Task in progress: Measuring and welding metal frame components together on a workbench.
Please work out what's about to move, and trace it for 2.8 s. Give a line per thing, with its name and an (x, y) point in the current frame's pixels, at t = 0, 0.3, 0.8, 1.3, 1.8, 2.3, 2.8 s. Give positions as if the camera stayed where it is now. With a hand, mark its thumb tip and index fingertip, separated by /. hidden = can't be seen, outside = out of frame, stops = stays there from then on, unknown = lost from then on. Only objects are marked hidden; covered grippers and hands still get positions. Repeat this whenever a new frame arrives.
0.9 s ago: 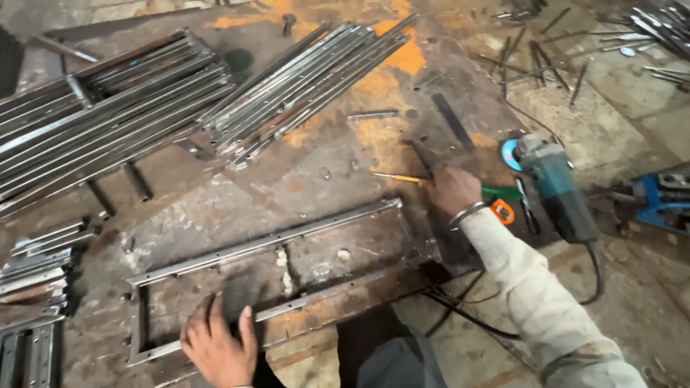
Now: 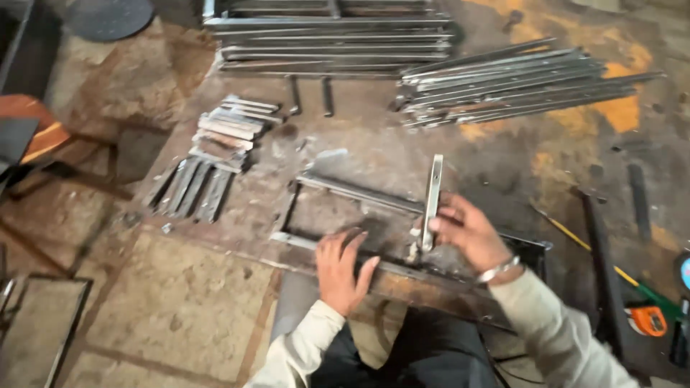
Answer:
short steel channel piece: (432, 203) (364, 233) (290, 197) stops
left hand: (376, 260)/(363, 234) (356, 270)/(345, 260) (289, 216)/(277, 219) (294, 208)/(280, 208) (290, 211)/(276, 201) (297, 208)/(279, 196) (294, 201)/(276, 200)
right hand: (436, 218)/(429, 201) (367, 272)/(370, 235) (350, 311)/(359, 278) (371, 323)/(378, 296) (345, 273)/(348, 249) (349, 264)/(354, 250) (348, 199)/(355, 180)

